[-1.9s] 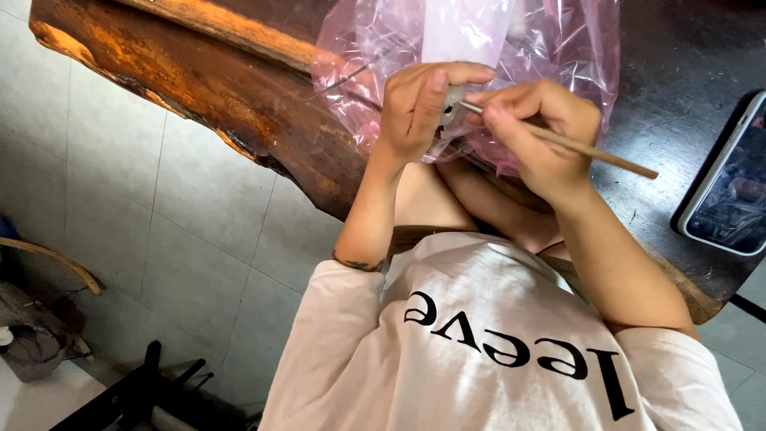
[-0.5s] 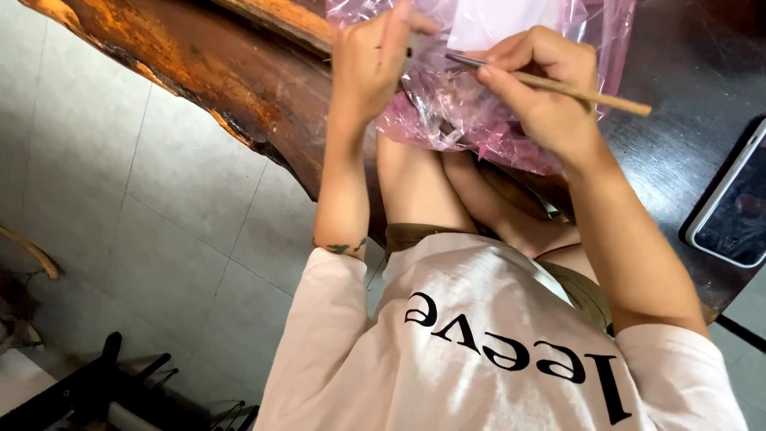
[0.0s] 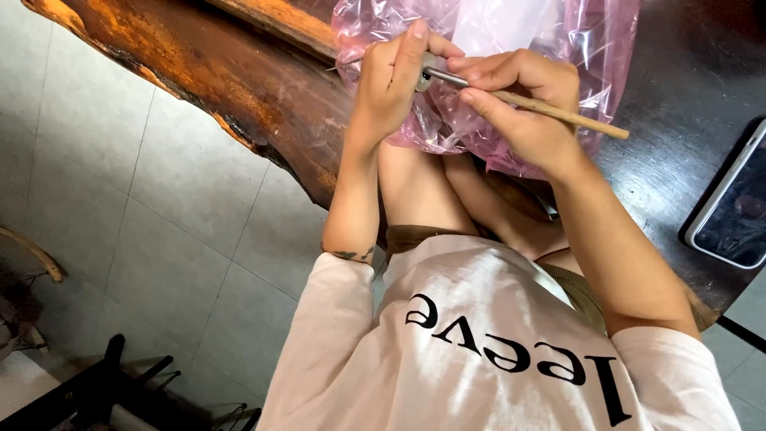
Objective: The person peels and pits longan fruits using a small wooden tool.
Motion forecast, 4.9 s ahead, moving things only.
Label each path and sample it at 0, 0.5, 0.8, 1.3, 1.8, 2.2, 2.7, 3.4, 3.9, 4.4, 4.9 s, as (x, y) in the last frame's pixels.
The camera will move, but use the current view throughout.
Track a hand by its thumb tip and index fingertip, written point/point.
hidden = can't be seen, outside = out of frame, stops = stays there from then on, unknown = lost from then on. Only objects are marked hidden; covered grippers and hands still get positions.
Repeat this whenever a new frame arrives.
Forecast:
wooden-handled pitting tool with metal tip: (527, 103) (523, 100) (523, 93) (570, 86) (568, 89) (513, 155) (560, 131) (562, 139) (552, 159) (560, 145) (602, 93)
longan fruit: (424, 72) (432, 76) (436, 73) (428, 66) (420, 59) (389, 81) (460, 97) (481, 108) (483, 125) (475, 115) (505, 78)
left hand: (416, 24)/(452, 52) (433, 36)/(445, 58) (436, 32)/(456, 55) (414, 36)/(414, 42) (401, 25)/(443, 40) (362, 77)/(393, 36) (454, 121)/(444, 71) (478, 130)/(469, 88) (476, 146)/(472, 104) (460, 130)/(470, 86) (487, 93)/(508, 42)
right hand: (465, 91)/(484, 89) (460, 84)/(478, 89) (457, 83)/(473, 84) (501, 81)/(513, 85) (522, 69)/(528, 54) (490, 124)/(489, 110) (504, 110)/(506, 99) (507, 102)/(508, 97) (508, 121)/(514, 126) (509, 117)/(513, 122) (536, 74)/(536, 55)

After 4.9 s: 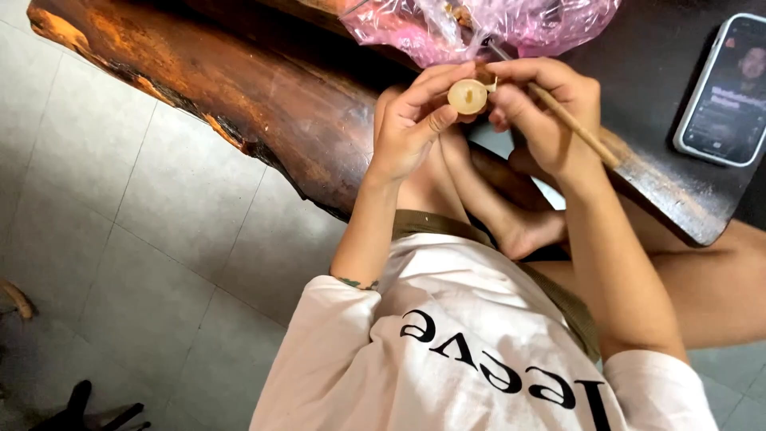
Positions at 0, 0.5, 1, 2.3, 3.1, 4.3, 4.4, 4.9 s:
wooden-handled pitting tool with metal tip: (553, 105) (548, 84) (543, 79) (535, 83) (534, 78) (543, 42) (523, 11) outside
longan fruit: (468, 97) (479, 65) (477, 40) (456, 80) (459, 79) (437, 62) (420, 36) (422, 4)
left hand: (453, 109)/(468, 66) (459, 75)/(469, 43) (471, 71)/(467, 17) (450, 99)/(456, 56) (464, 99)/(463, 60) (447, 80)/(435, 36) (435, 56)/(418, 13) (430, 24)/outside
right hand: (495, 92)/(493, 76) (504, 50)/(505, 54) (501, 43)/(499, 46) (484, 61)/(483, 62) (487, 51)/(484, 57) (497, 20)/(497, 15) outside outside

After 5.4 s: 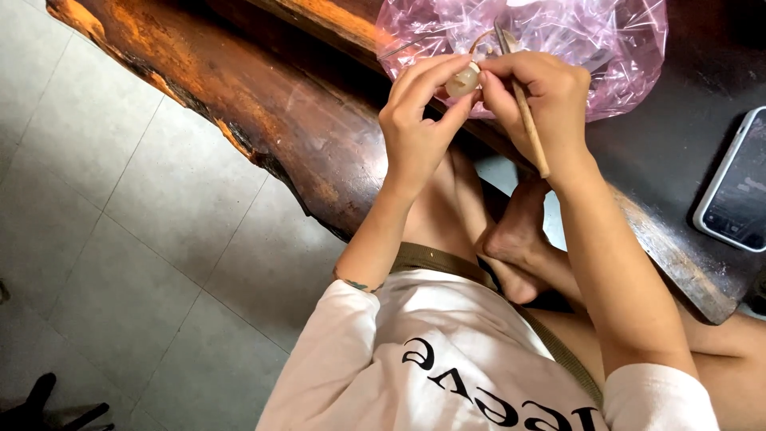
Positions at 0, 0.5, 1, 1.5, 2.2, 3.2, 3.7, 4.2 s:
wooden-handled pitting tool with metal tip: (522, 102) (529, 110) (537, 111) (555, 108) (551, 118) (564, 124) (580, 121) (557, 121)
longan fruit: (462, 79) (470, 87) (481, 101) (481, 96) (492, 103) (493, 116) (493, 124) (496, 98)
left hand: (471, 91)/(464, 56) (477, 99)/(473, 65) (482, 112)/(486, 78) (481, 112)/(484, 59) (483, 121)/(507, 75) (488, 126)/(503, 92) (490, 134)/(505, 108) (500, 139)/(497, 65)
right hand: (488, 75)/(487, 69) (496, 86)/(496, 77) (509, 93)/(514, 85) (504, 101)/(507, 85) (508, 101)/(522, 96) (518, 116)/(521, 108) (524, 116)/(523, 114) (518, 100)/(523, 96)

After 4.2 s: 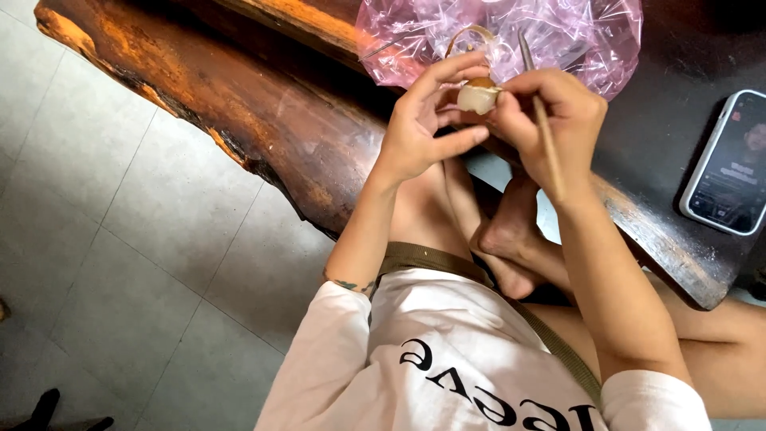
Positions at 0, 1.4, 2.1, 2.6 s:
wooden-handled pitting tool with metal tip: (541, 116) (539, 101) (729, 13) outside
longan fruit: (479, 96) (488, 79) hidden hidden
left hand: (484, 137)/(478, 62) (480, 73)/(489, 51) (445, 42)/(450, 22) (443, 62)/(458, 32)
right hand: (502, 96)/(506, 93) (484, 94)/(502, 69) outside outside

